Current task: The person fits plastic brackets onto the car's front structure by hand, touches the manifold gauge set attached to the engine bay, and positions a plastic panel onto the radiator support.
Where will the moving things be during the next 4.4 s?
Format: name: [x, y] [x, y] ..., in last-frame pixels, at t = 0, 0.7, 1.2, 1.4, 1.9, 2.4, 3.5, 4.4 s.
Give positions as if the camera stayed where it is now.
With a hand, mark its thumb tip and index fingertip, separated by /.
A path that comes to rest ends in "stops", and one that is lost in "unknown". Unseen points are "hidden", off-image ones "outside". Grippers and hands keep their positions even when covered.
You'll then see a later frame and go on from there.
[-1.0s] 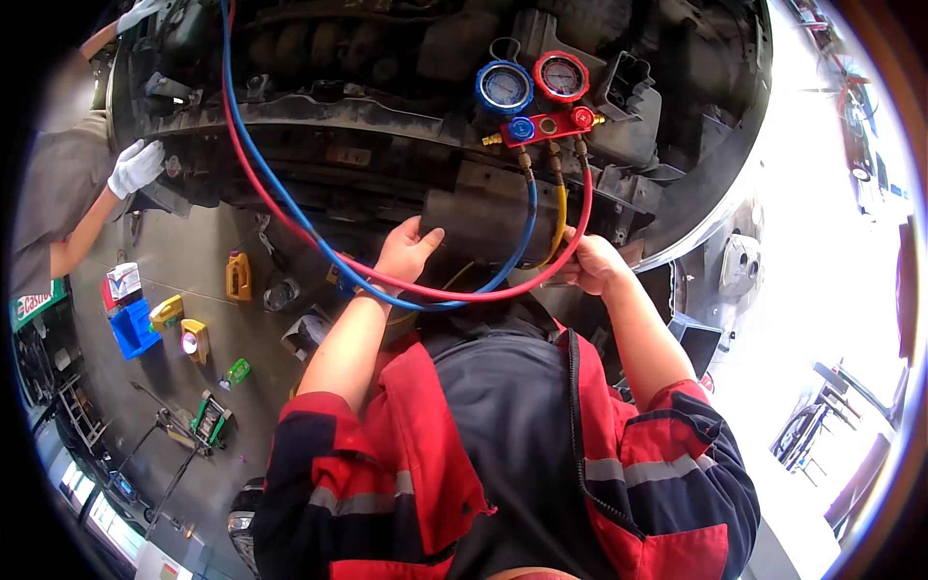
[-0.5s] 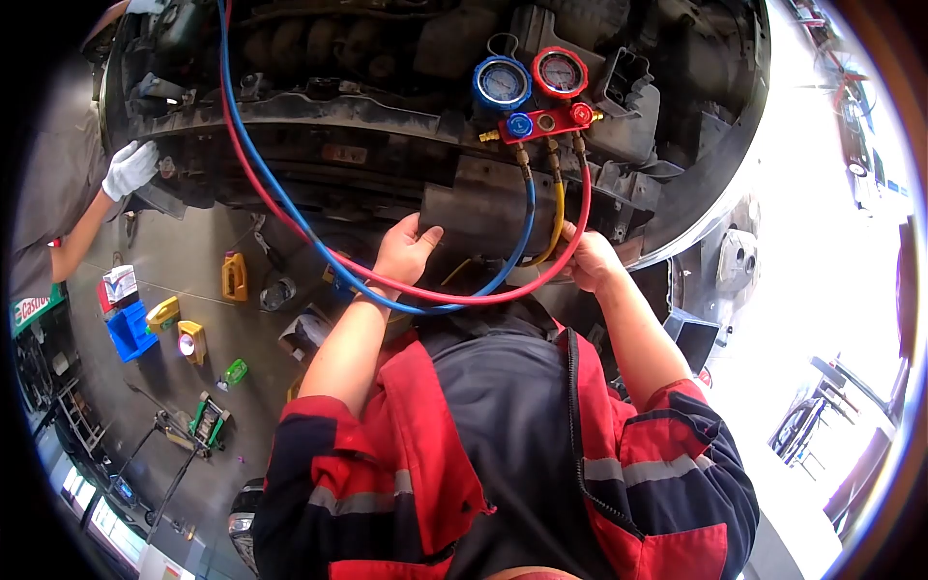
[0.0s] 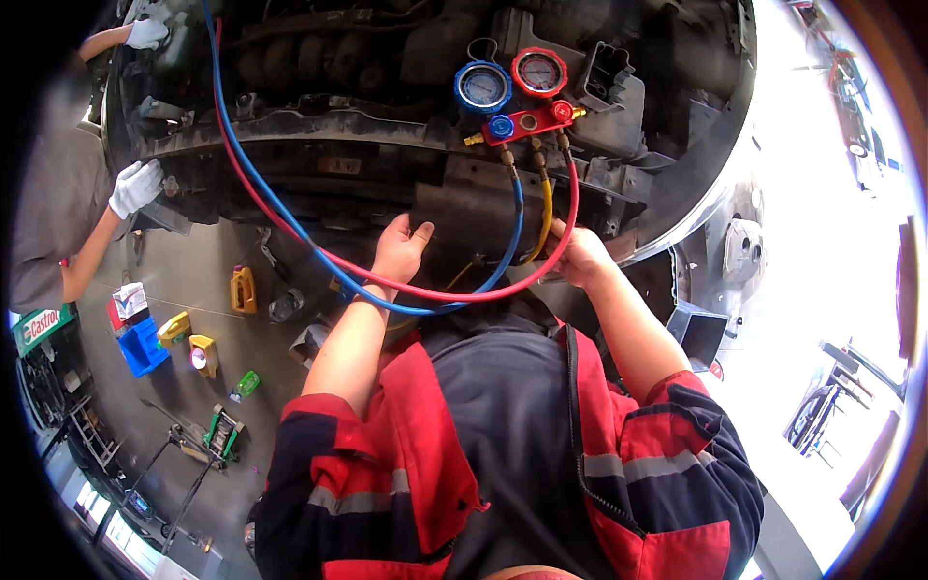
black plastic bracket: [603, 77] [603, 77] [603, 77] [603, 77] [603, 77] [603, 77] [269, 223] [171, 143]
left hand: [430, 224]/[432, 217] [418, 229]/[417, 232] [341, 304]/[352, 308] [364, 289]/[405, 298] [318, 284]/[332, 281] [226, 243]/[230, 231] [258, 250]/[264, 243] [161, 164]/[183, 167]
right hand: [549, 215]/[545, 232] [557, 207]/[559, 228] [594, 234]/[587, 231] [545, 245]/[528, 236] [488, 343]/[469, 314] [605, 152]/[611, 124] [420, 303]/[390, 257] [607, 284]/[615, 260]

